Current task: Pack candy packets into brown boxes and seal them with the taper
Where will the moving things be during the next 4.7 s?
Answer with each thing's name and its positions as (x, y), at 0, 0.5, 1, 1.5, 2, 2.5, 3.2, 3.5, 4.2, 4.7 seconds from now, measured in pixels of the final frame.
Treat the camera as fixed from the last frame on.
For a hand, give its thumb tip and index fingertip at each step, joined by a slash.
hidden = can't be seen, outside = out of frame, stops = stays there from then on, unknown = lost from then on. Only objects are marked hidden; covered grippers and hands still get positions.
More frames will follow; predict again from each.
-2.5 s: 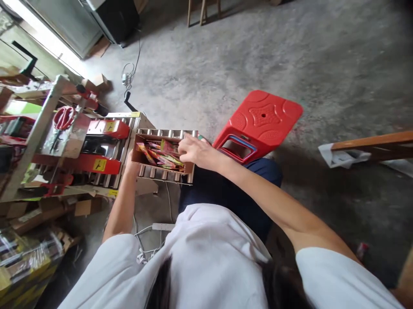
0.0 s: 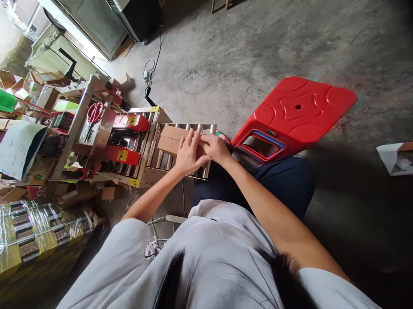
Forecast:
brown cardboard box of candy: (181, 142) (137, 134) hidden hidden hidden hidden hidden hidden hidden hidden
brown cardboard box of candy: hidden hidden hidden hidden outside (184, 142) (185, 146) (184, 148) (185, 145) (185, 142)
left hand: (206, 153)/(199, 132) (151, 135)/(146, 123) (239, 138)/(242, 105) (302, 181)/(295, 172) (357, 163)/(402, 204) (175, 139)/(177, 140) (176, 149)/(174, 148) (165, 163)/(177, 146) (178, 147)/(185, 140) (185, 143)/(187, 142)
right hand: (200, 140)/(193, 140) (273, 163)/(268, 161) outside unknown

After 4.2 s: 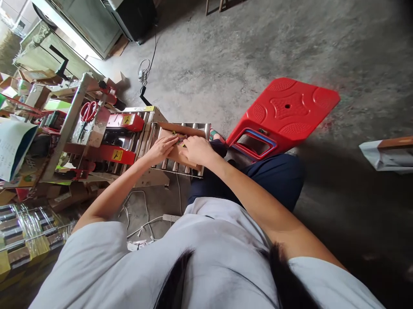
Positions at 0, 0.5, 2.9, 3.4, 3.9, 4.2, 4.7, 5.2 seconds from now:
brown cardboard box of candy: hidden hidden hidden (277, 155) (175, 144) (179, 145) (181, 144) (183, 145)
left hand: (173, 146)/(181, 139) (180, 143)/(182, 142) (334, 195)/(316, 200) unknown
right hand: (179, 151)/(184, 142) (183, 146)/(185, 123) unknown

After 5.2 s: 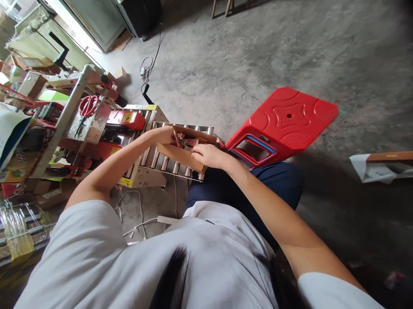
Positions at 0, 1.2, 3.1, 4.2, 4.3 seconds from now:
brown cardboard box of candy: hidden hidden hidden (281, 176) (223, 151)
right hand: (193, 154)/(191, 157) (190, 143)/(188, 128) unknown

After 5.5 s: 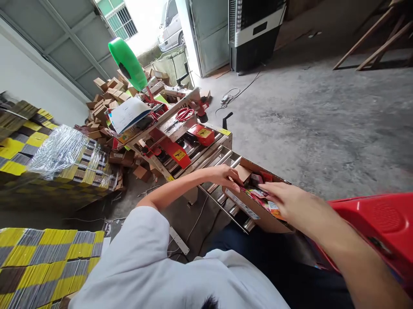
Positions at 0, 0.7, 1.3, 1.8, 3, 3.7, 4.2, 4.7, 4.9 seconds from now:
brown cardboard box of candy: (259, 196) (262, 194) (252, 190) (261, 194) (256, 185) (251, 185) (259, 185) (254, 187) (260, 187)
left hand: (239, 192)/(244, 189) (242, 189)/(238, 187) (234, 189)/(236, 191) (238, 195)/(250, 197) (247, 188)/(250, 179) (244, 186)/(246, 186) (249, 185)/(253, 169) (254, 203)/(270, 182) (275, 227)/(290, 191)
right hand: (271, 196)/(258, 189) (287, 205)/(282, 207) (288, 196)/(273, 199) (290, 202)/(274, 198) (253, 196)/(253, 186) (246, 182)/(247, 175) (265, 183)/(270, 166) (266, 196)/(257, 192) (285, 202)/(283, 190)

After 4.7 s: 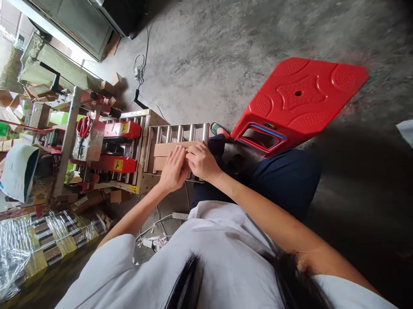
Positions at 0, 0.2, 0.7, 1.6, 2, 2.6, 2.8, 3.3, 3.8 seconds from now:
left hand: (186, 168)/(183, 146) (207, 174)/(196, 143) unknown
right hand: (188, 158)/(184, 158) (198, 154)/(192, 145) (239, 166)/(239, 152) unknown

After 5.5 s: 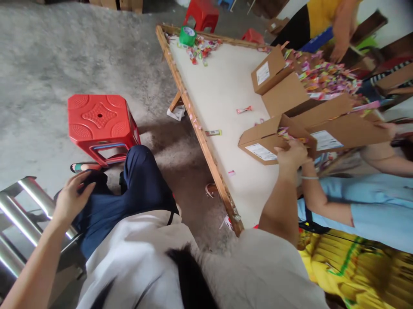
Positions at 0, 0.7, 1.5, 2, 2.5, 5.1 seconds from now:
brown cardboard box of candy: (274, 142) (70, 189) outside outside outside hidden
brown cardboard box of candy: (342, 133) (342, 133) hidden hidden hidden outside
right hand: (275, 143)/(279, 143) (115, 193)/(112, 201) outside outside outside outside

